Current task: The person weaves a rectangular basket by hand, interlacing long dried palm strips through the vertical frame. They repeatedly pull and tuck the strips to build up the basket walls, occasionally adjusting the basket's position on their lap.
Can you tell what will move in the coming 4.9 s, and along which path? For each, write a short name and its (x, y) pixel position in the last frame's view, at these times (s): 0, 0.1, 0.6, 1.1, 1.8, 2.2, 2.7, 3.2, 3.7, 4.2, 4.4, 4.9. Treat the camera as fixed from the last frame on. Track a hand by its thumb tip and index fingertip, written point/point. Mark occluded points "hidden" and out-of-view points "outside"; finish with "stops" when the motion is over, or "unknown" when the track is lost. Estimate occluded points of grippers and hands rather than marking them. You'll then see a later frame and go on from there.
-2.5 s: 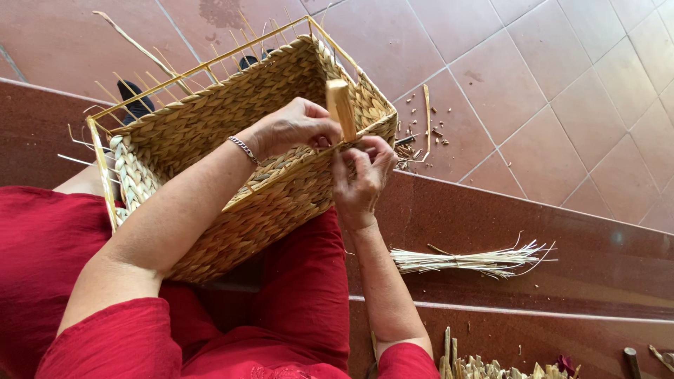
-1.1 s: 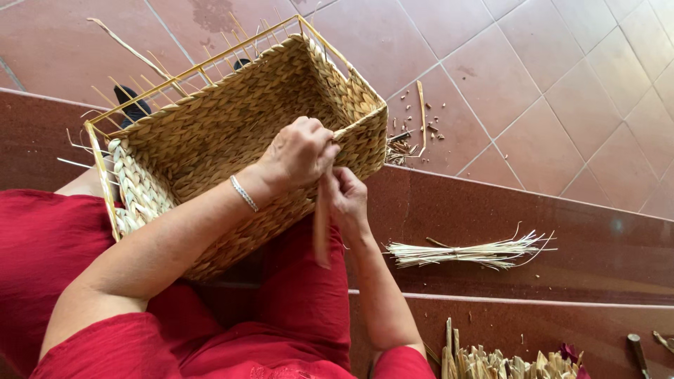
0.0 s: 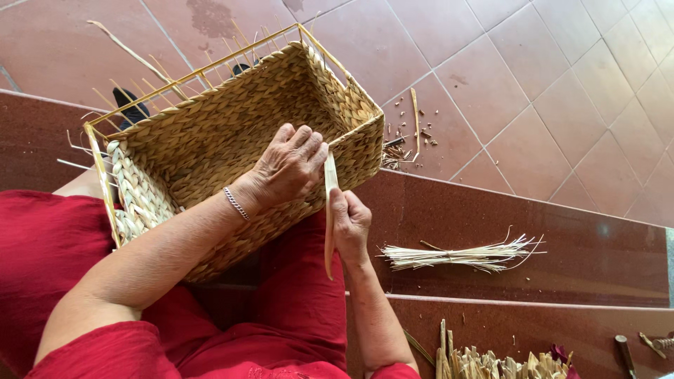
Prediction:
flat dried palm strip: (331, 211) (321, 210) (296, 87) (301, 105) (303, 102) (311, 116) (318, 115) (327, 137) (318, 187) (313, 196) (318, 202) (314, 206)
left hand: (324, 164)/(323, 149) (325, 160)/(323, 148) (332, 128)/(333, 132) (305, 99)/(296, 57) (316, 122)/(321, 125) (326, 145)/(330, 131) (330, 144)/(333, 132) (333, 145)/(329, 142) (325, 153)/(329, 143) (319, 156)/(321, 153) (322, 147)/(318, 149) (318, 161)/(317, 155)
right hand: (336, 192)/(331, 212) (327, 195)/(323, 214) (341, 146)/(345, 125) (328, 155)/(348, 127) (331, 157)/(355, 128) (328, 156)/(355, 128) (325, 156)/(331, 150) (325, 176)/(328, 181) (316, 241)/(319, 239) (314, 215)/(319, 202) (315, 186)/(313, 191) (313, 191)/(317, 202)

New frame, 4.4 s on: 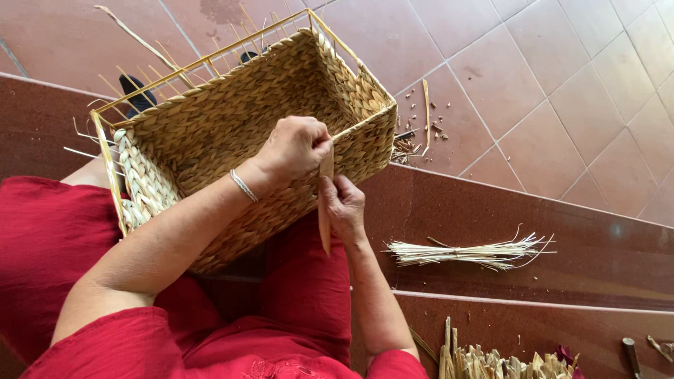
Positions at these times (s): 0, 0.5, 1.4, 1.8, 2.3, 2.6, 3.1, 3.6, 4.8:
flat dried palm strip: (325, 196) (321, 200) (292, 112) (299, 104) (302, 107) (305, 113) (313, 112) (319, 116) (301, 206)
left hand: (331, 139)/(326, 141) (326, 154)/(326, 148) (324, 123)/(323, 134) (300, 98)/(283, 52) (294, 98)/(294, 109) (315, 132)/(321, 124) (329, 148)/(330, 137) (324, 141)/(327, 133) (339, 150)/(325, 143)
right hand: (322, 179)/(320, 184) (320, 184)/(324, 195) (334, 143)/(333, 133) (332, 144)/(340, 123) (328, 156)/(351, 118) (327, 156)/(352, 120) (323, 155)/(337, 148) (325, 161)/(329, 162) (305, 187)/(304, 193)

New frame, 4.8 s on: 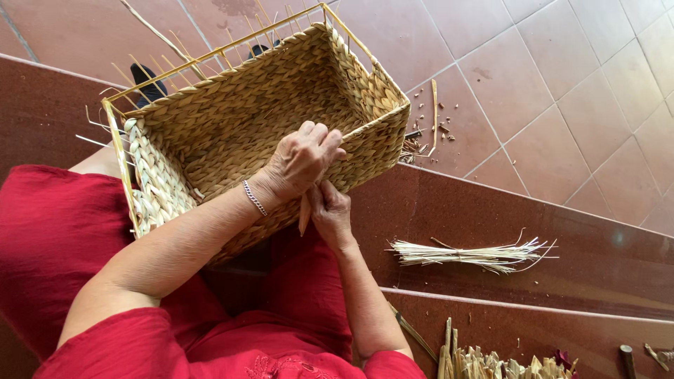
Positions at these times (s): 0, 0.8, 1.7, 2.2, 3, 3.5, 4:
flat dried palm strip: (306, 202) (322, 198) (306, 112) (310, 124) (311, 126) (314, 126) (325, 133)
left hand: (348, 147)/(333, 139) (319, 162)/(325, 146) (310, 112)/(291, 66) (300, 117)/(297, 120) (323, 149)/(331, 129) (319, 143)/(327, 129) (328, 141)/(332, 133)
right hand: (311, 183)/(310, 189) (321, 197)/(323, 216) (334, 140)/(336, 128) (324, 158)/(349, 121) (323, 159)/(352, 131) (318, 163)/(326, 153) (326, 165)/(326, 167)

